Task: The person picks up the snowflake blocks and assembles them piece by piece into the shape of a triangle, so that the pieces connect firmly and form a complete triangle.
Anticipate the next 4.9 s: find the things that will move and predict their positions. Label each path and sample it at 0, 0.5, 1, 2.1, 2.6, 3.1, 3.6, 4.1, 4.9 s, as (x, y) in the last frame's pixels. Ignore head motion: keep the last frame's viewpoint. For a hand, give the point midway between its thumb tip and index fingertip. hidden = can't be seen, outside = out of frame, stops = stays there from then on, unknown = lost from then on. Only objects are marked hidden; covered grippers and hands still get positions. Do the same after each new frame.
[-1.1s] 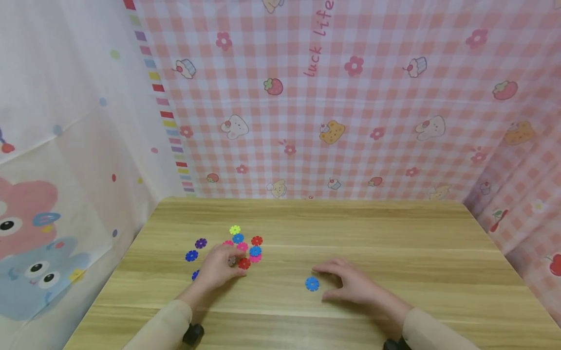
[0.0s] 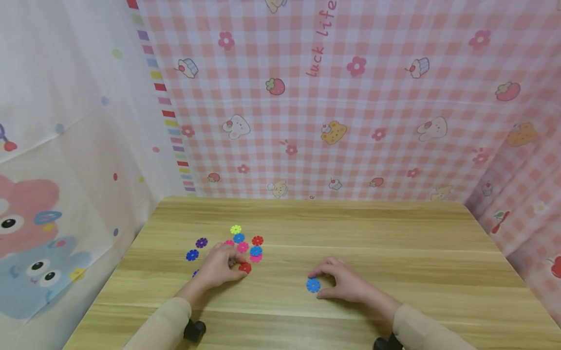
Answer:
light blue snowflake block: (313, 285) (315, 287) (317, 283) (322, 276) (321, 271) (322, 269) (325, 269) (325, 262) (333, 264)
red snowflake block: (245, 267) (246, 269) (247, 267) (296, 268) (304, 266) (310, 264) (314, 266) (314, 261) (319, 262)
left hand: (247, 265) (248, 266) (248, 262) (292, 261) (300, 259) (304, 257) (308, 262) stops
right hand: (310, 281) (312, 282) (314, 277) (321, 269) (319, 266) (320, 263) (323, 264) (319, 257) (317, 259)

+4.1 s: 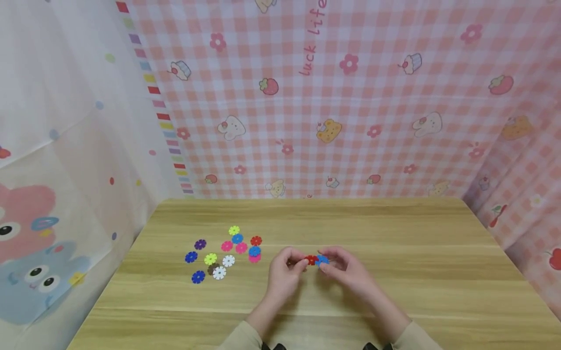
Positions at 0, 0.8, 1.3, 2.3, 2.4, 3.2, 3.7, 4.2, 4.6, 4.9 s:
light blue snowflake block: (323, 261) (330, 262) (333, 262) (336, 262) (336, 262) (335, 262) (335, 263) (329, 263) stops
light blue snowflake block: (254, 251) (254, 251) (254, 251) (254, 251) (254, 251) (254, 248) (261, 251) (290, 263) (301, 265) (302, 266)
left hand: (305, 256) (308, 258) (280, 251) (257, 245) (257, 246) (258, 244) (266, 249) (292, 259) (301, 260) (302, 261)

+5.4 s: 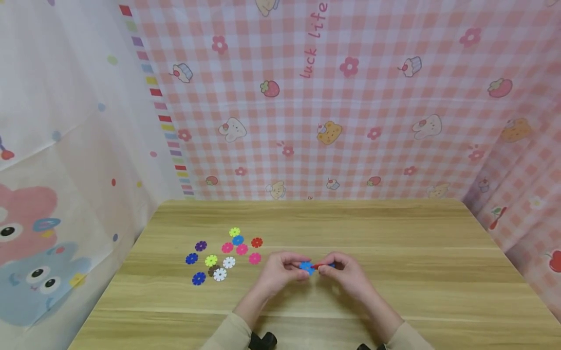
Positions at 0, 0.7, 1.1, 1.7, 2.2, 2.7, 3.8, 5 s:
red snowflake block: (317, 266) (319, 265) (323, 265) (325, 266) stops
light blue snowflake block: (307, 267) (310, 266) (313, 266) stops
pink snowflake block: (254, 258) (254, 258) (254, 258) (254, 258) (254, 258) (254, 258) (254, 261) (268, 253)
left hand: (307, 263) (306, 259) (307, 258) (305, 258) (267, 247) (255, 246) (258, 257) (271, 249)

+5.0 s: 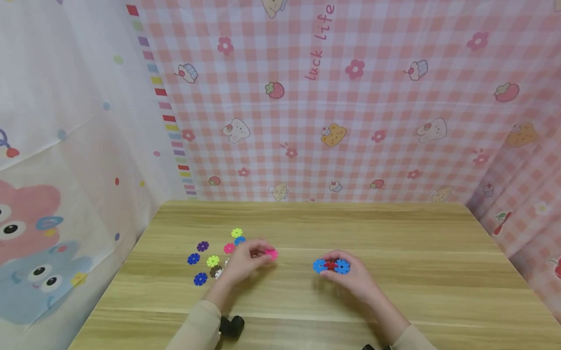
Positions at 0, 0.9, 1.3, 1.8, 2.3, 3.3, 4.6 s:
light blue snowflake block: (342, 266) (340, 266) (341, 266) (341, 266) (342, 266) (344, 262) (354, 260)
red snowflake block: (330, 265) (328, 264) (329, 263) (329, 264) (330, 264) (332, 260) (343, 260)
light blue snowflake block: (319, 265) (318, 265) (318, 264) (319, 266) (319, 266) (321, 262) (331, 260)
pink snowflake block: (272, 255) (304, 263) (306, 264) (307, 265) (308, 265) (312, 262) (319, 260)
left hand: (273, 251) (300, 258) (303, 259) (304, 261) (305, 261) (306, 258) (290, 253)

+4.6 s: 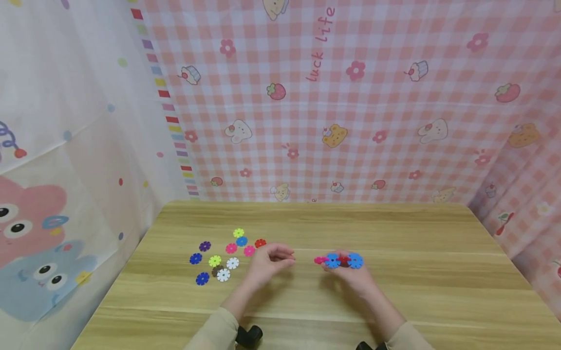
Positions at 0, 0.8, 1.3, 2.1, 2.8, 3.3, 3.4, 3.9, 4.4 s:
dark blue snowflake block: (195, 259) (195, 259) (195, 259) (196, 259) (197, 260) (196, 260) (195, 260) (197, 259) (232, 252)
left hand: (292, 253) (221, 246) (202, 246) (200, 256) (200, 256) (199, 257) (199, 257) (198, 252) (232, 246)

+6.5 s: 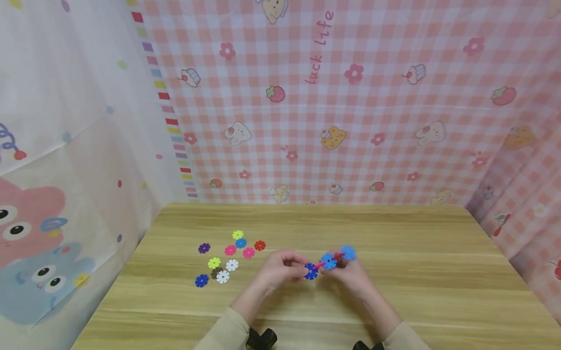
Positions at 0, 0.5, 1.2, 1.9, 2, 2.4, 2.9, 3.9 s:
light blue snowflake block: (348, 253) (323, 228) (307, 227) (311, 231) (313, 232) (316, 231) stops
red snowflake block: (338, 257) (319, 235) (308, 235) (313, 237) (314, 238) (317, 239) stops
light blue snowflake block: (329, 262) (315, 243) (309, 244) (314, 246) (315, 246) (318, 246) stops
pink snowflake block: (319, 265) (311, 251) (311, 251) (316, 253) (317, 254) (320, 254) stops
dark blue snowflake block: (310, 271) (307, 260) (312, 261) (317, 263) (318, 263) (321, 263) stops
left hand: (305, 263) (302, 254) (306, 258) (287, 252) (276, 252) (236, 250) (209, 260) (207, 277)

